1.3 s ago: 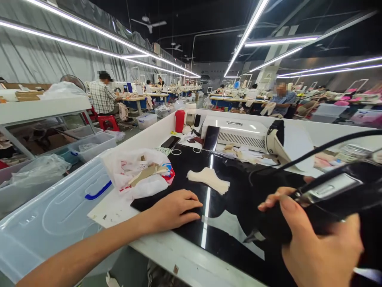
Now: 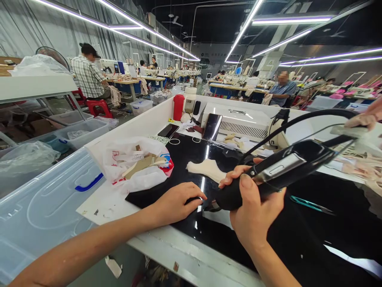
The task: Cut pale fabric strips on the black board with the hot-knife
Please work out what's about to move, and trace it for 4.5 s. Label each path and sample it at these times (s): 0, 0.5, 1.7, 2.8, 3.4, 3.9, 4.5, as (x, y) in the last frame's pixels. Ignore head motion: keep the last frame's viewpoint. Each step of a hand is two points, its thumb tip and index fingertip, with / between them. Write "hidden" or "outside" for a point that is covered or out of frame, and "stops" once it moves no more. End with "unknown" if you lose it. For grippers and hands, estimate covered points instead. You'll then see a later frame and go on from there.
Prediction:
black electric hot-knife: (272, 175) (281, 182) (328, 199) (309, 196) (303, 204) (295, 203) (352, 196)
translucent pale fabric piece: (220, 218) (220, 221) (234, 228) (230, 229) (228, 230) (227, 229) (223, 216)
left hand: (202, 201)/(208, 202) (201, 201)/(208, 203) (220, 240)/(239, 223) (217, 244)/(236, 219) (216, 250)/(237, 220) (215, 245)/(236, 218) (209, 206)/(207, 210)
right hand: (240, 173)/(257, 164) (242, 179)/(259, 168) (290, 186)/(315, 176) (272, 186)/(293, 173) (268, 196)/(286, 180) (259, 196)/(276, 182) (302, 185)/(329, 175)

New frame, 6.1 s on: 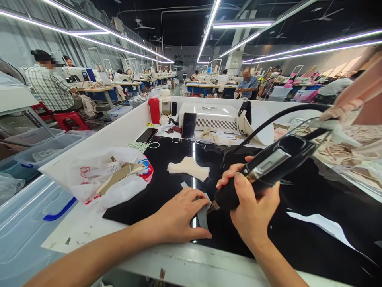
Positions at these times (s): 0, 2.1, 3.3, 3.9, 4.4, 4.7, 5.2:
black electric hot-knife: (263, 169) hidden (272, 170) (271, 173) (268, 177) (269, 181) (298, 174)
translucent pale fabric piece: (201, 210) (212, 205) (207, 207) (208, 204) (207, 206) (207, 206) (209, 209)
left hand: (212, 242)/(212, 206) (207, 216)/(209, 216) (203, 215)/(209, 215) (202, 230)/(211, 218) (202, 232)/(211, 217) (203, 232)/(210, 219) (203, 232)/(207, 222)

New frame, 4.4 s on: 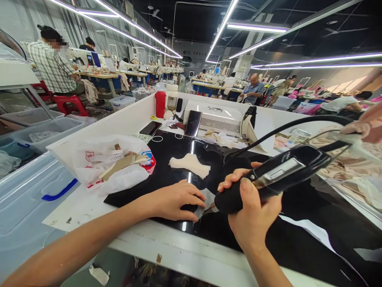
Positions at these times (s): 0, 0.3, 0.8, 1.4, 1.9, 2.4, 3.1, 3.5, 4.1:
black electric hot-knife: (273, 178) (273, 182) (306, 179) (304, 179) (312, 179) (322, 178) (320, 174) (376, 186) (376, 186)
translucent pale fabric piece: (205, 201) (205, 201) (207, 204) (208, 204) (210, 204) (211, 204) (207, 205) (204, 207) (200, 186)
left hand: (198, 224)/(209, 212) (200, 224)/(207, 214) (200, 224)/(204, 216) (206, 235)/(215, 216) (206, 235)/(216, 217) (204, 233)/(216, 216) (201, 204)/(208, 196) (198, 202)/(198, 202) (195, 185)/(194, 180)
right hand: (240, 177)/(255, 167) (238, 180)/(252, 168) (264, 174)/(281, 167) (261, 174)/(279, 168) (269, 174)/(289, 168) (279, 172)/(300, 168) (275, 170)/(292, 167) (266, 196)/(282, 194) (210, 186)/(208, 191)

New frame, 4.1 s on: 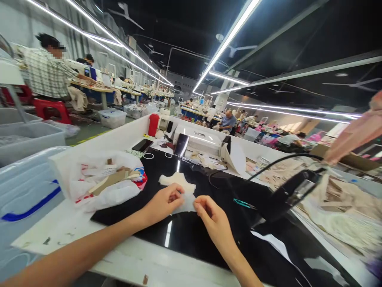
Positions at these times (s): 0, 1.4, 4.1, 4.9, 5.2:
translucent pale fabric piece: (187, 203) (184, 182) (177, 182) stops
clear ballpoint pen: hidden hidden (187, 160) (198, 150) (191, 166)
left hand: (183, 202)/(182, 197) (179, 187)/(182, 185) unknown
right hand: (196, 202)/(194, 207) (250, 251)/(243, 243) (187, 164)/(189, 160) (193, 154)/(196, 150) (193, 167)/(190, 162)

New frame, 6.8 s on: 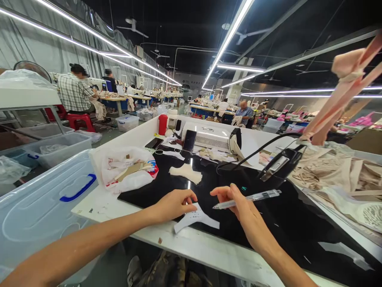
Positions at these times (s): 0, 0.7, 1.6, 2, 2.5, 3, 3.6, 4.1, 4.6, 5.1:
clear ballpoint pen: (247, 199) (222, 204) (231, 212) (231, 212) (230, 212) (229, 213) (228, 213) (231, 214) (230, 214) (234, 214)
left hand: (197, 210)/(196, 205) (196, 222)/(198, 222) stops
right hand: (230, 185)/(213, 198) (201, 192)/(202, 198) (205, 203)/(212, 217) (204, 204)/(210, 217) (203, 203)/(209, 217) (203, 204)/(209, 217) (202, 204)/(208, 217) (206, 205)/(212, 219) (205, 204)/(211, 218) (208, 204)/(214, 218)

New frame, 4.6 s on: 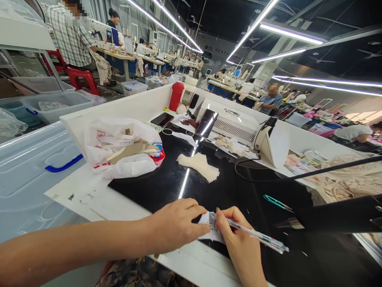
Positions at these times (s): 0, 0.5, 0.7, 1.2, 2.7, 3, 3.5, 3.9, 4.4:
clear ballpoint pen: (251, 232) (257, 235) (258, 235) (245, 236) (249, 230) stops
right hand: (217, 210)/(220, 226) (221, 210)/(225, 227) (223, 208)/(225, 222) (224, 208)/(213, 212) (217, 208)/(223, 224) (218, 209)/(225, 226) (217, 207)/(222, 224) stops

